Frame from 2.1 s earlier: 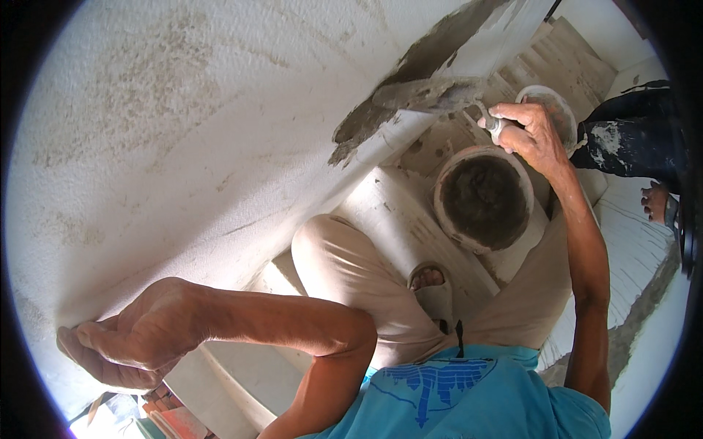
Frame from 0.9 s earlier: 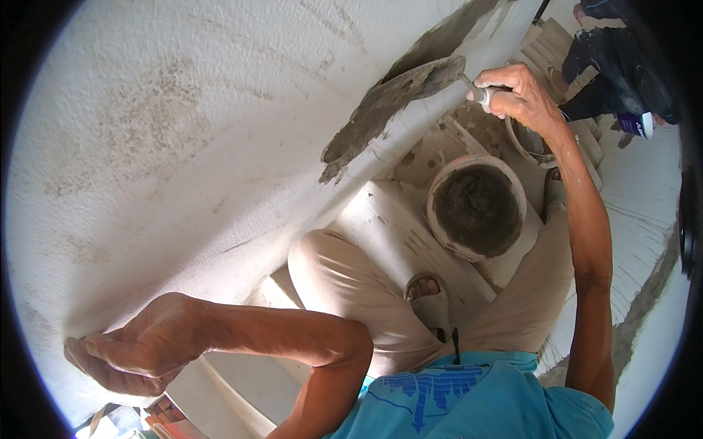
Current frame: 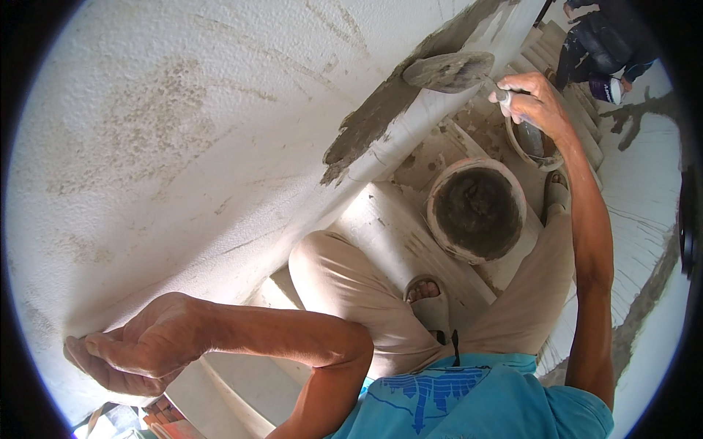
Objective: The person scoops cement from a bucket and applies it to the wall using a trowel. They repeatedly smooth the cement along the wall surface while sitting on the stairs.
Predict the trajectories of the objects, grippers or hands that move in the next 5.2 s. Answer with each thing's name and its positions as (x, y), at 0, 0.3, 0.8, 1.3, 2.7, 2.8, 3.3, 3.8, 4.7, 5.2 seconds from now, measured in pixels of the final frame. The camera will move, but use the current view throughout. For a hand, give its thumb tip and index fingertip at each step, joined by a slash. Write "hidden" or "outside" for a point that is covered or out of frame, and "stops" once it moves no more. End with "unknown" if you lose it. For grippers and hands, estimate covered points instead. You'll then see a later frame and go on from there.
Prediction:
metal trowel with wooden handle: (467, 71) (435, 82) (432, 90) (429, 114) (418, 125) (424, 112) (457, 120) (401, 125) (397, 117) (393, 123)
left hand: (92, 333)/(74, 334) (92, 327)/(75, 330) (89, 331)/(75, 335) (90, 332)/(75, 331) (90, 339)/(78, 333) (90, 333)/(83, 331) (91, 337)/(77, 337) (92, 358)/(78, 346) (93, 349)/(80, 339) (95, 345)/(79, 334)
right hand: (511, 105)/(501, 103) (487, 112)/(475, 110) (485, 120)/(470, 119) (476, 150)/(461, 143) (455, 157)/(440, 151) (459, 148)/(445, 144) (474, 175)/(462, 165) (401, 175)/(402, 169) (403, 167)/(400, 163) (401, 172)/(402, 164)

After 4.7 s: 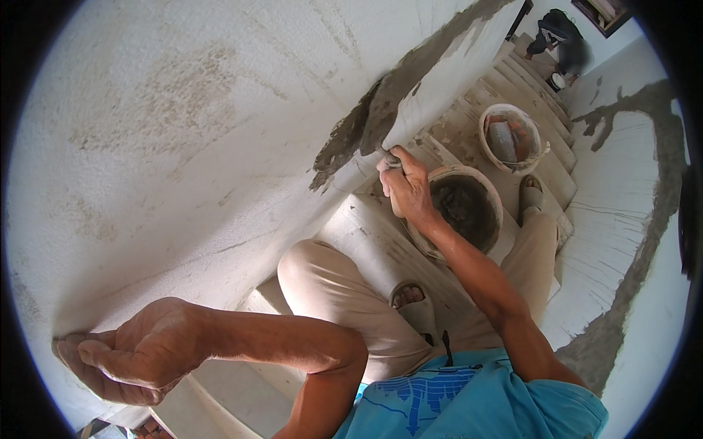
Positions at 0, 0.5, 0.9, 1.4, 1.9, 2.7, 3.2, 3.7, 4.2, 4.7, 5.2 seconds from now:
metal trowel with wooden handle: (378, 128) (374, 134) (367, 160) (360, 175) (356, 180) (341, 172) (359, 162) (363, 172) (356, 190) (350, 205) (353, 168)
left hand: (82, 346)/(68, 336) (85, 342)/(68, 330) (84, 341)/(68, 333) (84, 345)/(65, 333) (83, 343)/(62, 332) (81, 334)/(72, 334) (87, 330)/(74, 337) stops
right hand: (384, 175)/(381, 171) (382, 180)/(383, 172) (383, 196)/(384, 189) (380, 204)/(379, 195) (376, 206)/(376, 196) (367, 204)/(368, 190) (373, 197)/(374, 187) (374, 207)/(374, 199) (370, 219)/(369, 206) (370, 226)/(369, 217) (369, 199)/(371, 193)

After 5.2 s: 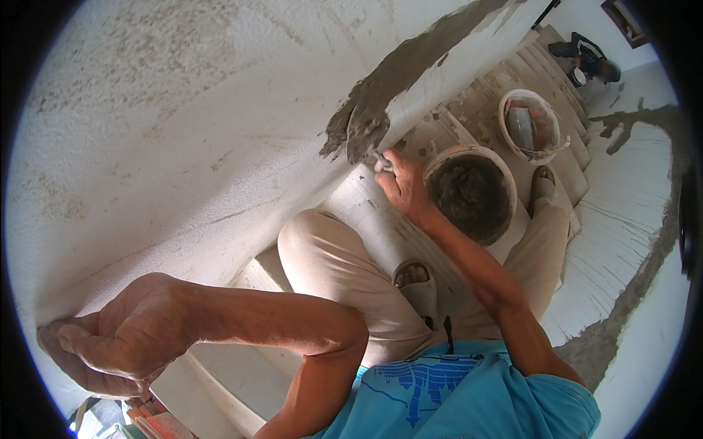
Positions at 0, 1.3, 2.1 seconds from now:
metal trowel with wooden handle: (367, 136) (360, 171) (375, 125)
right hand: (381, 171)/(384, 164) (385, 192)/(383, 182) (390, 161)/(390, 153)

